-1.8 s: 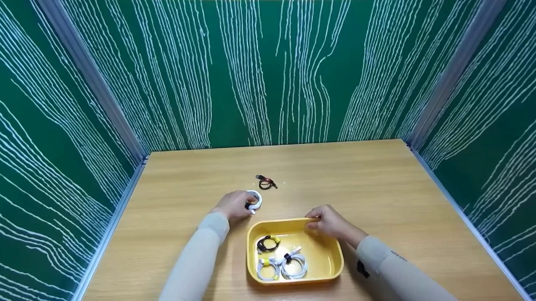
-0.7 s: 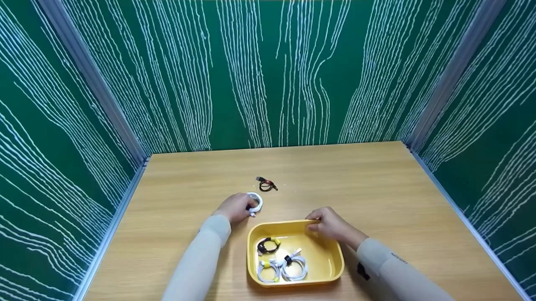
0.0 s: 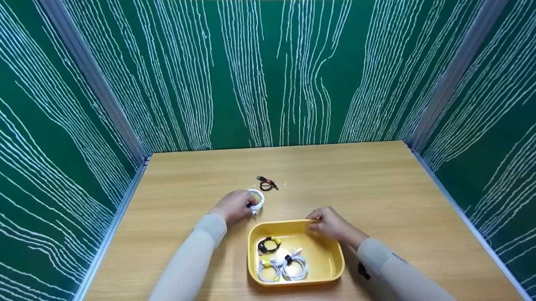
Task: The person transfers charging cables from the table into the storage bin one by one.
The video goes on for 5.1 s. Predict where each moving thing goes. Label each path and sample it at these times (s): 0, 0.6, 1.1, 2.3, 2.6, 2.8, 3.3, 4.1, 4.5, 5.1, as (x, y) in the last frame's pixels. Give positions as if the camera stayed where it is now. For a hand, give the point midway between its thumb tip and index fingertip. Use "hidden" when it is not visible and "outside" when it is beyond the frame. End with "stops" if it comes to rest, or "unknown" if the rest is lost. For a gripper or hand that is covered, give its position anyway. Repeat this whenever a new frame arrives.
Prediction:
white coiled cable with black strap: (255, 200) (255, 198) (252, 197) (257, 198) (262, 199) (265, 200) (271, 203) (283, 214) (287, 219) (292, 224)
left hand: (266, 209) (267, 206) (265, 205) (270, 207) (272, 208) (276, 209) (282, 213) (293, 224) (296, 228) (300, 234)

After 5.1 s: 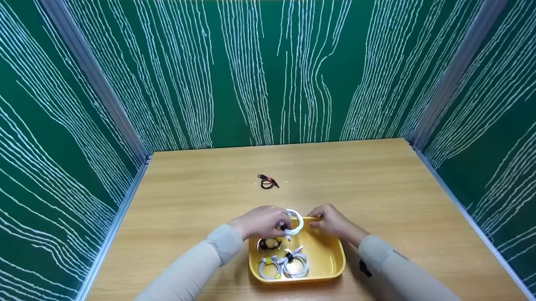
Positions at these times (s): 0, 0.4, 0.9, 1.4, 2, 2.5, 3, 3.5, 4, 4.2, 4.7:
white coiled cable with black strap: (292, 222) (295, 226) (300, 232) (305, 238) (312, 249) (320, 253) (325, 259) (325, 263) stops
left hand: (300, 232) (302, 236) (306, 243) (309, 249) (316, 259) (322, 260) (326, 266) (327, 270) (326, 271) (327, 269) (328, 266)

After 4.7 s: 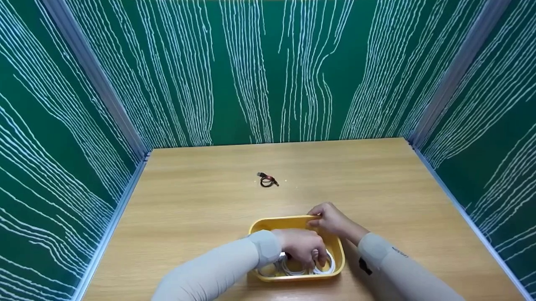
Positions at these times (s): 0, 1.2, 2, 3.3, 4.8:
left hand: (327, 264) (322, 254) (318, 248) (312, 235) (307, 218)

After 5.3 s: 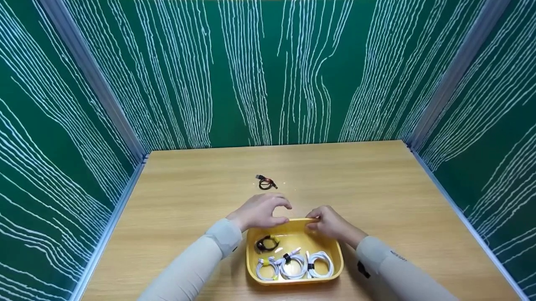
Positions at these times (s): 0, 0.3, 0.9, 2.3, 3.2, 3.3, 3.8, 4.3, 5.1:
left hand: (301, 213) (298, 210) (291, 205) (280, 191) (283, 187) (283, 187) stops

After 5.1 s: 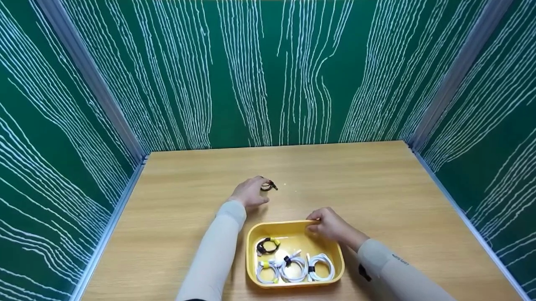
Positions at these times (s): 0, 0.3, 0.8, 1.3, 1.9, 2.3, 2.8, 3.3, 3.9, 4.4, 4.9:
black coiled cable with red strap: (267, 184) (267, 184) (266, 184) (265, 186) (263, 195) (263, 197) (264, 198) (263, 196) (263, 195) (262, 195) (259, 195)
left hand: (279, 188) (279, 190) (278, 193) (277, 197) (269, 201) stops

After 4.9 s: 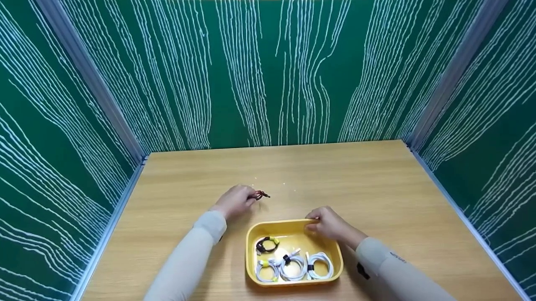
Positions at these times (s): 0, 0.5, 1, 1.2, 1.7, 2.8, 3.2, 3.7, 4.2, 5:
black coiled cable with red strap: (259, 195) (259, 195) (263, 197) (264, 198) (270, 200) (285, 209) (288, 216) (295, 226) (298, 236) (301, 237)
left hand: (266, 200) (268, 200) (271, 202) (271, 202) (278, 204) (292, 214) (295, 222) (302, 231) (304, 240) (307, 240)

